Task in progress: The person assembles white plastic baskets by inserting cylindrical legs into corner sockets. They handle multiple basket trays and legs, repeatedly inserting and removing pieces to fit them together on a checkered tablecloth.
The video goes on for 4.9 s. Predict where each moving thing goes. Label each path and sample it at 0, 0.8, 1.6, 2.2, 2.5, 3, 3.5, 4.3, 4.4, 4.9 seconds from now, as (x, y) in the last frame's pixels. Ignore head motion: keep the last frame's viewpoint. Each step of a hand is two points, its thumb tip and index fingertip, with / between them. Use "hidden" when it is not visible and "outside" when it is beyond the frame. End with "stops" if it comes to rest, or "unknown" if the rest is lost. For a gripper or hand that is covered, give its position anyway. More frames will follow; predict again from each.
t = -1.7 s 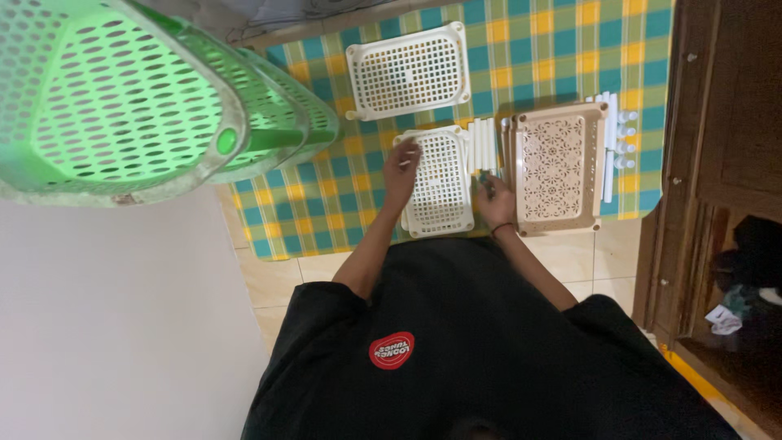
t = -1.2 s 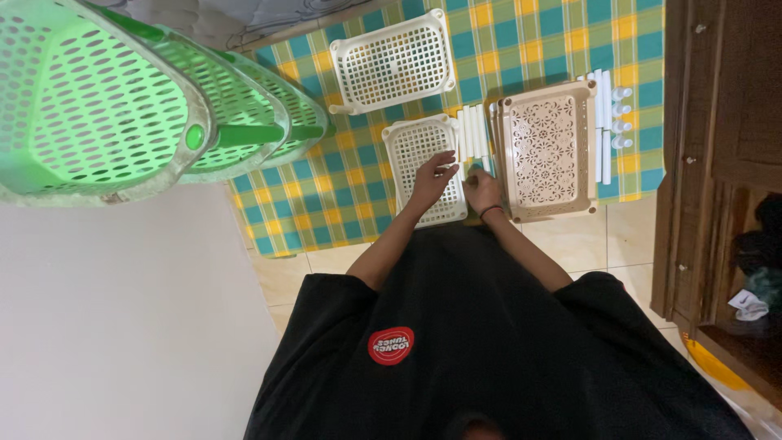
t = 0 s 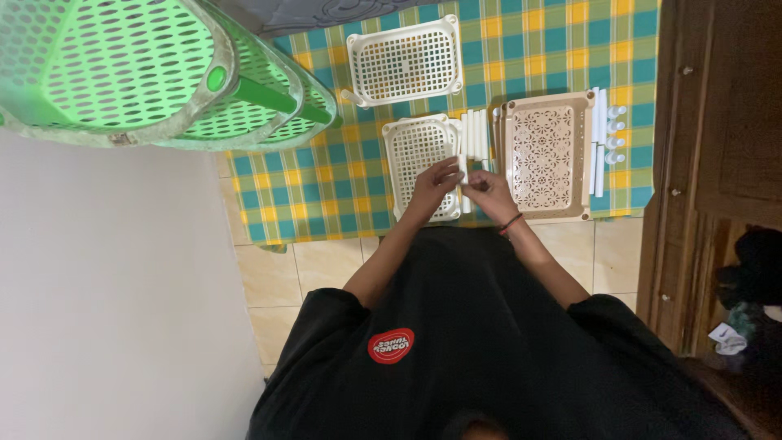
white cylindrical leg: (463, 171) (437, 156) (446, 149) (471, 74) (468, 66) (465, 66) (463, 66) (460, 75) stops
left hand: (460, 178)/(456, 160) (418, 147)/(419, 128) (432, 149)/(435, 136) (450, 91)/(455, 59) (453, 76)/(457, 52) (452, 72)/(454, 50) (446, 62)/(454, 48) (452, 74)/(450, 48) (451, 85)/(450, 64) (433, 151)/(437, 137)
right hand: (463, 189)/(464, 185) (431, 204)/(430, 169) (427, 145)/(426, 129) (462, 66)/(464, 55) (460, 55)/(462, 45) (457, 50)/(459, 41) (456, 48)/(457, 41) (472, 117)/(477, 103) (467, 144)/(475, 129) (474, 181)/(476, 171)

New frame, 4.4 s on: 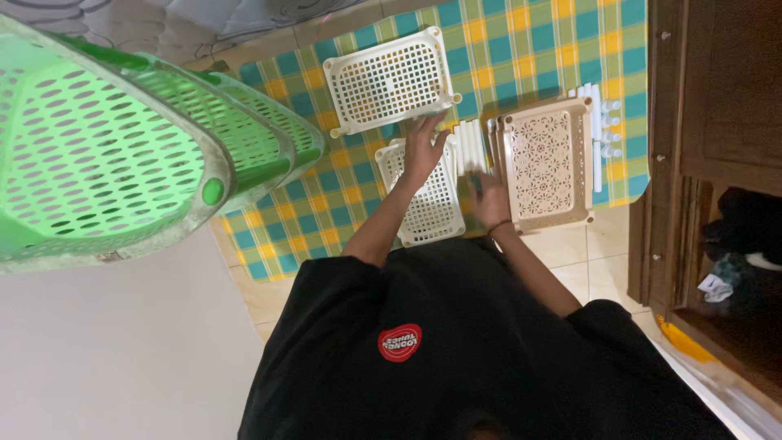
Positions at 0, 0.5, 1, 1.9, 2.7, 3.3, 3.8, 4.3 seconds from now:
white cylindrical leg: (481, 192) (479, 193) (463, 211) (433, 210) (417, 206) (421, 218) (418, 213) (406, 189)
left hand: (447, 132)/(444, 111) (439, 206)/(441, 192) (429, 227)/(432, 206) (409, 243)/(408, 231) (401, 241)/(400, 223) (412, 246)/(411, 228) (402, 250)/(398, 234) (409, 218)/(403, 197)
right hand: (470, 185)/(476, 168) (480, 216)/(481, 205) (467, 231)/(472, 223) (443, 243)/(445, 230) (427, 238)/(426, 221) (410, 258)/(413, 246) (440, 243)/(438, 232) (410, 219)/(404, 203)

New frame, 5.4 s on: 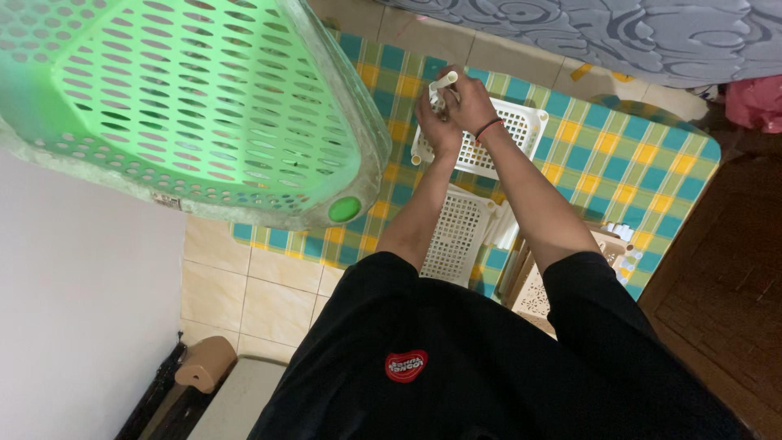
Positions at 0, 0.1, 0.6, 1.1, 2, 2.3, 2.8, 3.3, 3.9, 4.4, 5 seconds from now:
white cylindrical leg: (444, 82) (443, 82) (440, 89) (442, 87) (462, 91) stops
white cylindrical leg: hidden hidden hidden hidden hidden hidden (531, 304) (508, 302) (506, 304) (501, 312) (507, 330)
left hand: (457, 100)/(424, 86) (457, 103)/(425, 87) (452, 98)/(430, 87) (450, 96)/(433, 84) (499, 204)/(502, 181) (489, 292)/(506, 286) (468, 313)/(492, 300) (461, 324)/(482, 310) (505, 306)/(513, 282) (496, 310)/(505, 280) (478, 323)/(482, 308)
right hand: (441, 91)/(442, 78) (441, 91)/(441, 78) (442, 95)/(436, 83) (443, 94)/(438, 80) (502, 261)/(510, 249) (498, 298)/(514, 289) (496, 318)/(519, 307) (500, 313)/(511, 310) (492, 320)/(510, 314) (483, 343)/(504, 329) (526, 351)/(532, 340)

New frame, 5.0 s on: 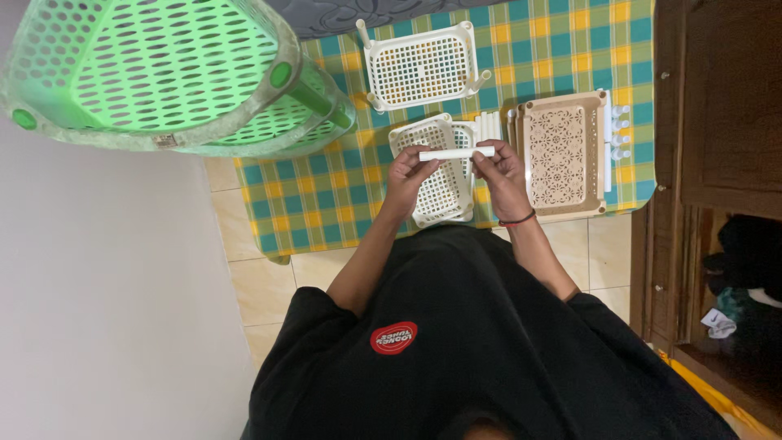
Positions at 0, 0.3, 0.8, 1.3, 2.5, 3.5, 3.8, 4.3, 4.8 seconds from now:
white cylindrical leg: (457, 154) (455, 157) (479, 164) (461, 150) outside outside stops
left hand: (434, 165)/(431, 151) (449, 168)/(446, 152) (475, 173)/(474, 155) (449, 163)/(445, 147) (444, 30)/outside (446, 14)/(449, 1) stops
right hand: (478, 157)/(479, 148) (473, 157)/(470, 141) (470, 167)/(456, 142) (468, 158)/(480, 131) outside outside stops

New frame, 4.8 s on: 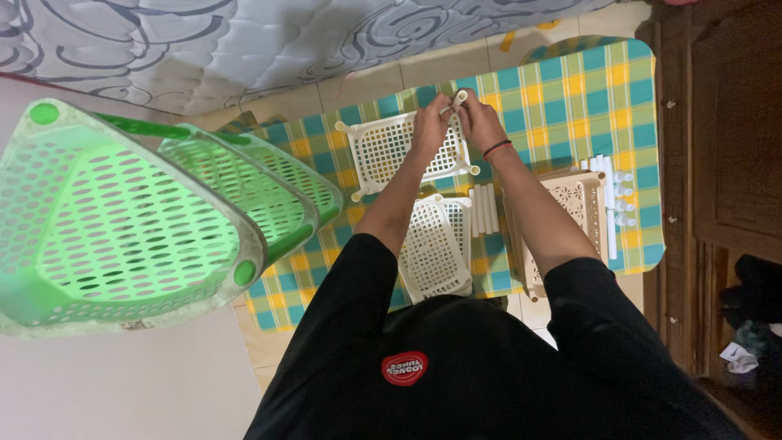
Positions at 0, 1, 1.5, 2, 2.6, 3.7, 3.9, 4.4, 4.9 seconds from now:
white perforated basket tray with feet: (407, 148) (407, 148) (407, 148) (407, 148) (407, 148) (407, 148) (407, 148) (408, 153) (420, 190)
white perforated basket tray: (431, 248) (431, 248) (414, 247) (418, 240) (428, 254) (434, 240) stops
white cylindrical leg: (359, 194) (359, 194) (359, 194) (359, 194) (359, 194) (359, 194) (359, 194) (352, 171) (347, 190)
white cylindrical leg: (470, 169) (470, 169) (470, 169) (470, 169) (470, 169) (470, 169) (470, 169) (472, 143) (481, 156)
white cylindrical leg: (345, 128) (345, 128) (345, 128) (345, 128) (345, 128) (345, 128) (345, 128) (338, 119) (338, 170)
white cylindrical leg: (458, 99) (444, 120) (444, 120) (444, 120) (444, 120) (444, 120) (444, 120) (445, 106) (442, 162)
left hand: (451, 109)/(450, 100) (393, 271)/(371, 259) (391, 286)/(378, 266) (378, 307)/(368, 278) (369, 326)/(366, 295) (387, 269)/(370, 243) (376, 227)/(343, 203) (359, 206)/(348, 189) (362, 252)/(351, 229)
right hand: (460, 109)/(460, 95) (460, 274)/(458, 258) (440, 298)/(445, 269) (453, 308)/(458, 289) (444, 340)/(449, 317) (449, 275)/(454, 262) (452, 216)/(458, 194) (453, 182)/(454, 170) (466, 212)/(471, 195)

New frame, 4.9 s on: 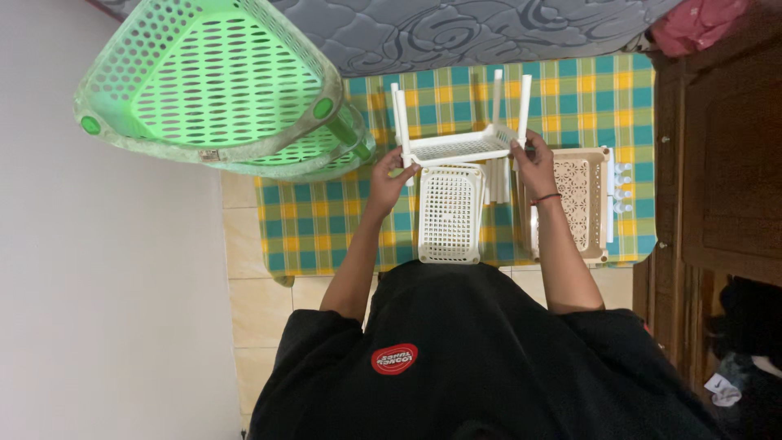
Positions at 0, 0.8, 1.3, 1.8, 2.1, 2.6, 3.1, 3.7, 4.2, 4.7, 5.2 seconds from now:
white perforated basket tray with feet: (459, 147) (443, 177) (430, 199) (421, 193) (424, 192) (425, 186) (424, 185) (440, 196) (436, 194) (438, 195) (441, 199)
white cylindrical leg: (403, 126) (423, 158) (449, 167) (455, 177) (462, 177) (469, 176) (462, 174) (506, 177) (514, 165) (515, 161) (508, 157)
white cylindrical leg: (524, 110) (509, 149) (485, 170) (466, 139) (468, 139) (469, 147) (465, 128) (449, 140) (423, 141) (402, 139) (386, 143)
white cylindrical leg: (396, 110) (375, 140) (377, 156) (369, 167) (377, 166) (382, 159) (376, 166) (418, 173) (457, 179) (493, 184) (516, 180)
white cylindrical leg: (497, 98) (460, 129) (429, 164) (402, 152) (405, 151) (407, 136) (402, 140) (385, 141) (371, 146) (366, 152) (366, 163)
left hand: (418, 166)/(410, 147) (426, 210)/(419, 188) (436, 248)/(430, 212) (410, 225)/(437, 209) (416, 228)/(441, 211) (422, 225)/(443, 210) (426, 226)/(440, 206) (400, 219)/(402, 197) (417, 220)/(423, 209) (435, 226)/(442, 211) (383, 204)/(372, 175)
right hand: (513, 143)/(517, 132) (427, 204)/(438, 170) (435, 212)/(453, 175) (446, 223)/(458, 187) (452, 206)/(449, 201) (459, 204)/(449, 200) (447, 215)/(447, 201) (493, 217)/(483, 210) (480, 230)/(509, 197) (459, 234)/(477, 217) (481, 233)/(502, 199)

